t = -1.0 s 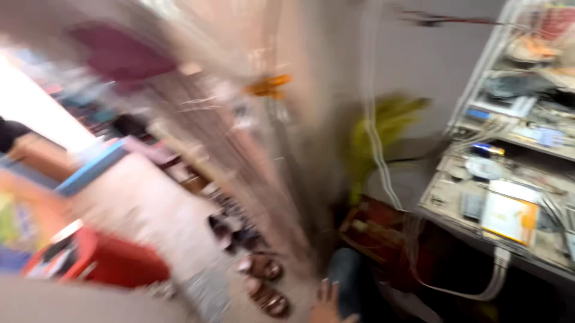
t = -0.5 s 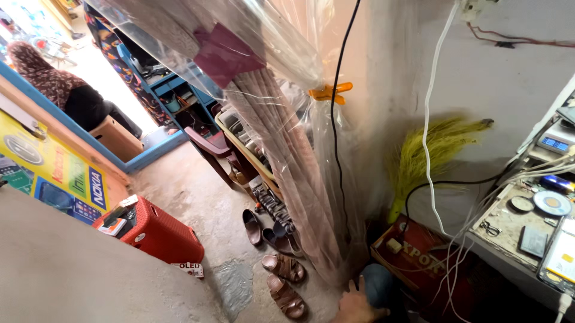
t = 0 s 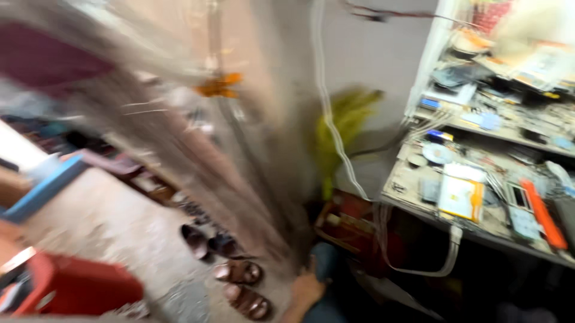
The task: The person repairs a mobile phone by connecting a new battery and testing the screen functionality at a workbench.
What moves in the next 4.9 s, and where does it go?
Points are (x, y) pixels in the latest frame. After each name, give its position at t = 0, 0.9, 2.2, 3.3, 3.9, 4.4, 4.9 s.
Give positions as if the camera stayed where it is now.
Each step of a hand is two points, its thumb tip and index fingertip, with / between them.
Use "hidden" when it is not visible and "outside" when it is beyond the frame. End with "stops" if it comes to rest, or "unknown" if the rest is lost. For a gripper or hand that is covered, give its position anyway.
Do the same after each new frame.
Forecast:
smartphone with exposed battery and attached white cable: (461, 194) (461, 194) (461, 194) (461, 194) (461, 194) (465, 209) (438, 230)
left hand: (330, 281)/(309, 255) (329, 282)/(305, 256) (394, 234)/(396, 222) (363, 276)/(365, 266) (333, 314)/(335, 304) (353, 301)/(354, 292) (424, 260)/(469, 230)
right hand: (464, 315)/(476, 306) outside outside outside (474, 240)/(451, 241) (472, 244)/(455, 239) (456, 280)/(436, 279)

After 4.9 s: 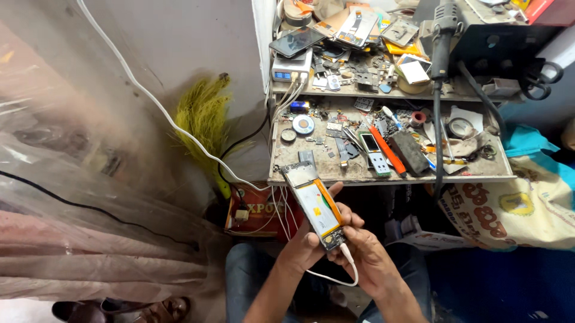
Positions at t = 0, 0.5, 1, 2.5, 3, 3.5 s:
smartphone with exposed battery and attached white cable: (314, 204) (303, 195) (320, 173) (325, 171) stops
left hand: (313, 237)/(343, 183) (308, 229)/(326, 182) (345, 204)/(300, 170) (347, 201)/(302, 166) (347, 201)/(301, 165) (349, 201)/(306, 163)
right hand: (350, 228)/(336, 235) (339, 233)/(324, 249) (387, 250)/(376, 251) (400, 272)/(402, 269) stops

